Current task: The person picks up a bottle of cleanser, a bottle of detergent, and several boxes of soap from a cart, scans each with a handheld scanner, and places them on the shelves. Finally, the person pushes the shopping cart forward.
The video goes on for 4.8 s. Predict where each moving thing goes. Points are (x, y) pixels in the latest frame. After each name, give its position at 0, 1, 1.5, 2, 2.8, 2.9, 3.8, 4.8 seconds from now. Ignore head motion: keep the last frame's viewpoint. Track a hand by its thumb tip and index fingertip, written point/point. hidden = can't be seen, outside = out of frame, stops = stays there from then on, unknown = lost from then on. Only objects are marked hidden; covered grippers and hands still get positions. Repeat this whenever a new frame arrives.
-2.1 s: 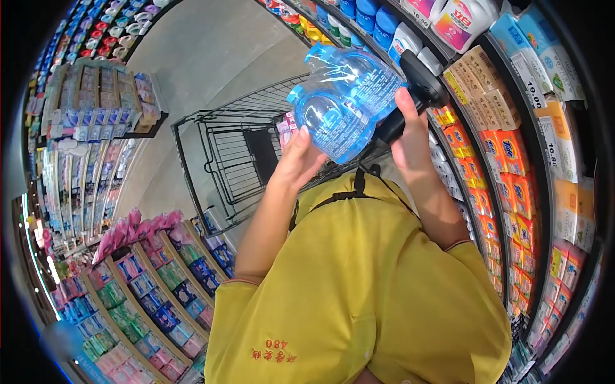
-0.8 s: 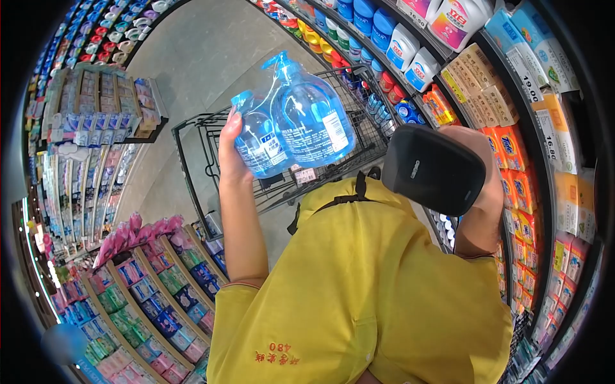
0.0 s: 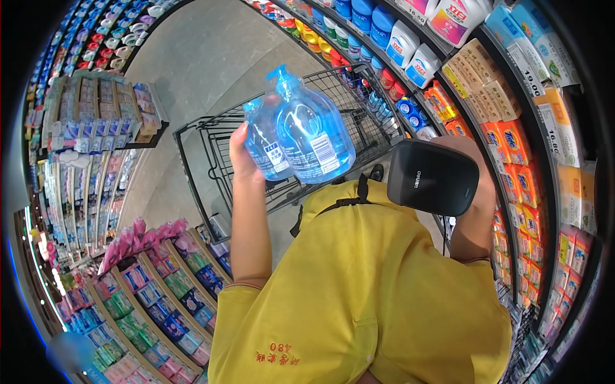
blue twin pack of hand soap bottles: (300, 132) (334, 210) (340, 190) (353, 156) (552, 88) (565, 83) hidden hidden
black handheld barcode scanner: (432, 179) (378, 131) (376, 124) (431, 88) (587, 201) (582, 212) hidden hidden
left hand: (242, 126)/(274, 100) (349, 147)/(376, 173) (319, 201)/(332, 159) (341, 176)/(334, 137) unknown
right hand: (441, 192)/(428, 150) (375, 182)/(352, 138) (372, 170)/(362, 114) (421, 113)/(413, 95) (575, 154)/(581, 99) (575, 148)/(580, 107) unknown

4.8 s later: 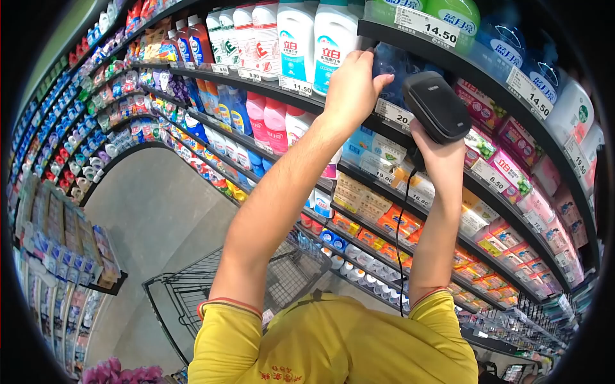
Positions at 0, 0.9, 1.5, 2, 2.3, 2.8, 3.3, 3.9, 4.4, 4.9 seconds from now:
blue twin pack of hand soap bottles: (396, 72) (433, 103) (424, 103) (416, 100) (404, 92) stops
black handheld barcode scanner: (435, 108) (388, 221) (376, 225) (388, 225) (364, 232) (334, 278) (298, 281) stops
black wire shopping cart: (269, 283) (269, 283) (269, 283) (269, 283) (269, 283) (247, 291) (246, 297) stops
left hand: (387, 78)/(370, 53) (438, 87)/(423, 68) (442, 63)/(434, 46) (437, 58)/(431, 47) (409, 109)/(416, 80) (255, 328)/(255, 327) (262, 324)/(262, 323) (253, 306)/(252, 309) (249, 278)/(251, 286) (257, 282)/(256, 291)
right hand: (414, 124)/(421, 111) (372, 229)/(376, 199) (367, 246)/(372, 209) (376, 250)/(380, 219) (355, 252)/(361, 224) (331, 286)/(336, 288) (300, 287)/(305, 288) stops

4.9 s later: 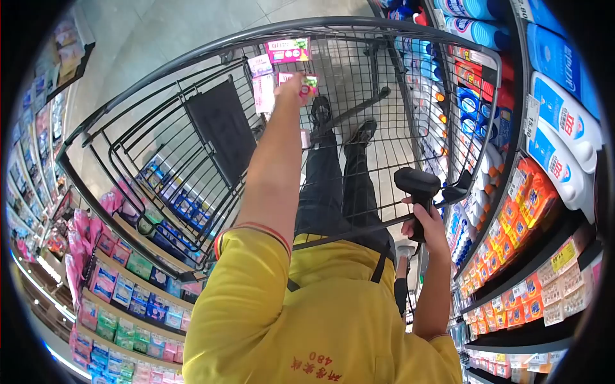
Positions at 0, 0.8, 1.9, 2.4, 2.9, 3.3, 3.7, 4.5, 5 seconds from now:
black handheld barcode scanner: (417, 185) (444, 242) outside outside outside outside hidden hidden hidden
magenta wrapped soap bar: (300, 84) (349, 241) outside outside outside hidden hidden hidden hidden
left hand: (305, 75)/(293, 85) (309, 227)/(349, 212) outside outside outside unknown
right hand: (416, 204)/(407, 202) (423, 270)/(425, 253) outside outside outside unknown

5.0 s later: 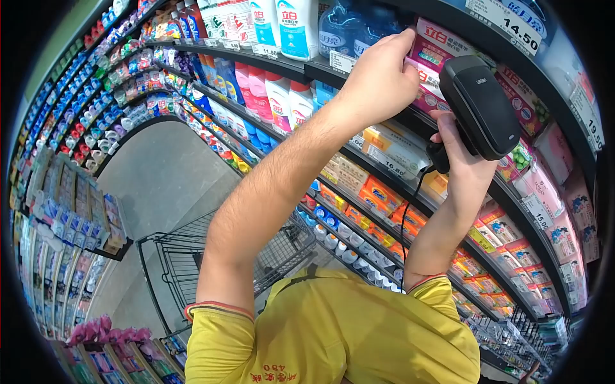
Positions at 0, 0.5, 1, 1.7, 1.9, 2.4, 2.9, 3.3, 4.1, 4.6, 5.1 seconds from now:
black handheld barcode scanner: (479, 108) (496, 134) (358, 236) (314, 258) (299, 260) (285, 269) (285, 274) (274, 267) (268, 253) (276, 248) (300, 231)
magenta wrapped soap bar: hidden hidden hidden (233, 246) (233, 246) (233, 246) (233, 246) (233, 246) (239, 244) (229, 250) (218, 242)
black wire shopping cart: (255, 259) (255, 259) (255, 259) (227, 260) (220, 262) (201, 258) (212, 263) stops
left hand: (409, 64)/(412, 37) (409, 71)/(404, 31) (276, 212)/(275, 195) (241, 299)/(242, 298) (246, 304)/(249, 302) (260, 317)/(261, 310) (249, 281)/(251, 282) (246, 254)/(240, 256) (255, 251)/(239, 252) (240, 260)/(247, 258) (217, 261)/(233, 234)
right hand: (445, 118)/(456, 99) (456, 128)/(471, 109) (356, 249)/(357, 231) (317, 269)/(318, 266) (302, 272)/(303, 269) (286, 277)/(291, 277) (284, 279)/(289, 281) (271, 272)/(277, 275) (267, 255)/(268, 262) (276, 252)/(275, 258) (297, 248)/(294, 244)

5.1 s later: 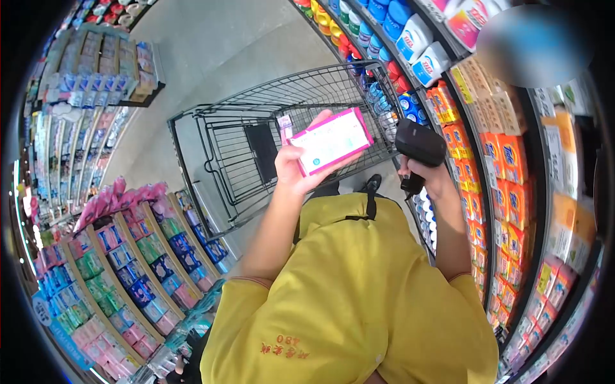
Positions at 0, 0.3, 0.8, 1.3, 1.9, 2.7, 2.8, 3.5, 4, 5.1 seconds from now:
black handheld barcode scanner: (420, 144) (428, 180) (440, 204) (433, 205) (428, 182) (389, 177) (389, 178) (531, 277) hidden hidden
magenta wrapped soap bar: (331, 141) (380, 167) (390, 171) (351, 169) (349, 152) hidden hidden (556, 240) hidden hidden
left hand: (296, 151)/(329, 111) (317, 153)/(352, 114) (331, 172)/(350, 108) (307, 175)/(320, 108) (290, 126)/(337, 109) (365, 144)/(365, 136) (369, 144)/(367, 137) (512, 220)/(534, 168) unknown
right hand: (409, 164)/(403, 154) (414, 200)/(416, 180) (421, 225)/(435, 191) (414, 226)/(430, 195) (404, 209)/(411, 181) (377, 203)/(402, 174) (377, 202)/(402, 176) (533, 264)/(547, 244) unknown

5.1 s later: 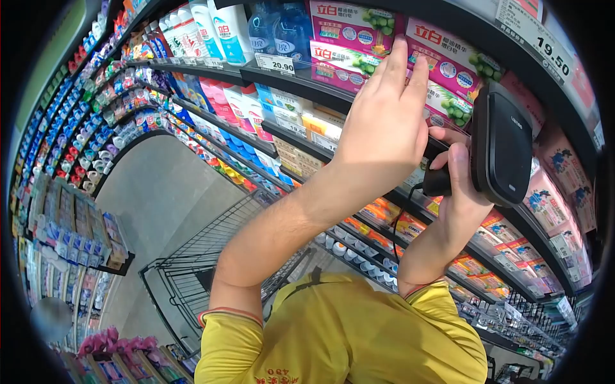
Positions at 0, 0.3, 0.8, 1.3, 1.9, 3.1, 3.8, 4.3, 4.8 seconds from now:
black handheld barcode scanner: (500, 146) (494, 147) (509, 230) (328, 256) (295, 266) (289, 285) (291, 283) (281, 261) (280, 252)
black wire shopping cart: (221, 264) (221, 264) (221, 264) (232, 267) (228, 279) (247, 293) stops
left hand: (416, 114)/(424, 63) (410, 131)/(426, 84) (363, 171)/(382, 130) (256, 302)/(252, 296) (260, 310)/(263, 303) (253, 301)/(257, 303) (254, 295)/(261, 297) (247, 284)/(249, 288) (248, 287)/(250, 293)
right hand: (452, 142)/(470, 114) (446, 147)/(465, 115) (484, 201)/(520, 164) (327, 269)/(328, 254) (291, 281)/(295, 271) (288, 295)/(296, 290) (288, 289)/(299, 289) (277, 274)/(282, 271) (272, 276)/(276, 267)

